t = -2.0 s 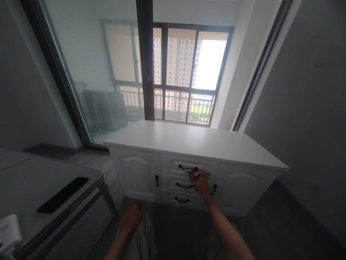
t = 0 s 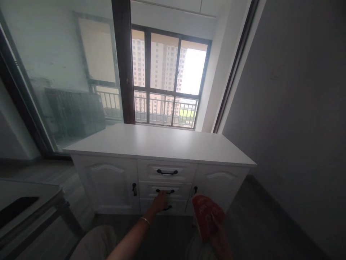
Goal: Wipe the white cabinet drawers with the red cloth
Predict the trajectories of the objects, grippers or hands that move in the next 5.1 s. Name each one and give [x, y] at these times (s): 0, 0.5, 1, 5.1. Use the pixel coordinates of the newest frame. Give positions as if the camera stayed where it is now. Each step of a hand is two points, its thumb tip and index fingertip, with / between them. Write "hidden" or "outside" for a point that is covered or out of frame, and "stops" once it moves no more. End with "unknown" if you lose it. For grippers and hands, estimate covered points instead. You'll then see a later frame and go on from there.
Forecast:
white drawer with black handle: [165, 191] [165, 191] [165, 192] [159, 234]
left hand: [169, 204]/[169, 193] [168, 205]/[168, 193] [168, 204]/[167, 194] [106, 225]/[108, 223]

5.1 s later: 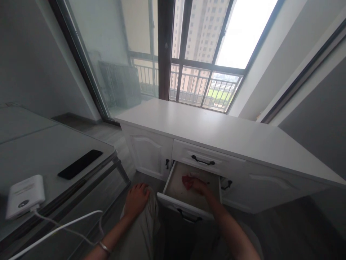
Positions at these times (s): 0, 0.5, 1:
red cloth: hidden [184, 196] [195, 171]

